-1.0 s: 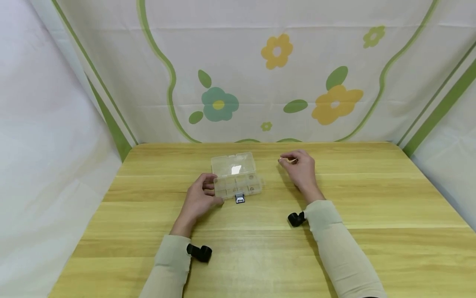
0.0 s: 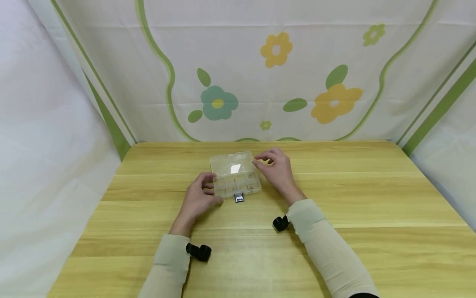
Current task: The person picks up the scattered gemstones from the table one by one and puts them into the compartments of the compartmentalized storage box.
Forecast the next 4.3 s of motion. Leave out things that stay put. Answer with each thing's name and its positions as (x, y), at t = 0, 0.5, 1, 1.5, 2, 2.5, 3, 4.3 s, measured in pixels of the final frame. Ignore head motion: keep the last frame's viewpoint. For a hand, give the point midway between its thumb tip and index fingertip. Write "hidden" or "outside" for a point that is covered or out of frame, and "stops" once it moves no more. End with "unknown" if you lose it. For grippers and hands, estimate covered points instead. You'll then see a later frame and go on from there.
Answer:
small gemstone: (253, 161) (239, 167) (230, 175) (229, 177) (229, 178) stops
right hand: (254, 161) (240, 167) (230, 176) (228, 179) (228, 179) (228, 179) (237, 173) (263, 160)

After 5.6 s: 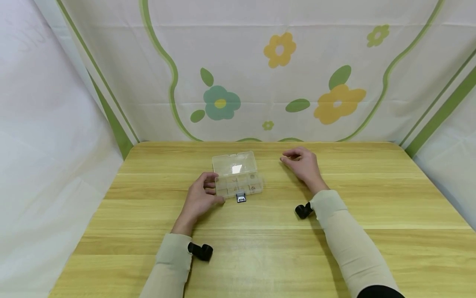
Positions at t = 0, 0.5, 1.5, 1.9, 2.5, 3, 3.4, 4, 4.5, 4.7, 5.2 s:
small gemstone: hidden (284, 160) (278, 158) (270, 159) (260, 162) (252, 165) (245, 170) (234, 176) (226, 183) (225, 183) (223, 186)
right hand: (284, 157) (286, 158) (281, 157) (272, 159) (262, 162) (253, 166) (245, 172) (235, 178) (226, 184) (225, 185) (223, 188)

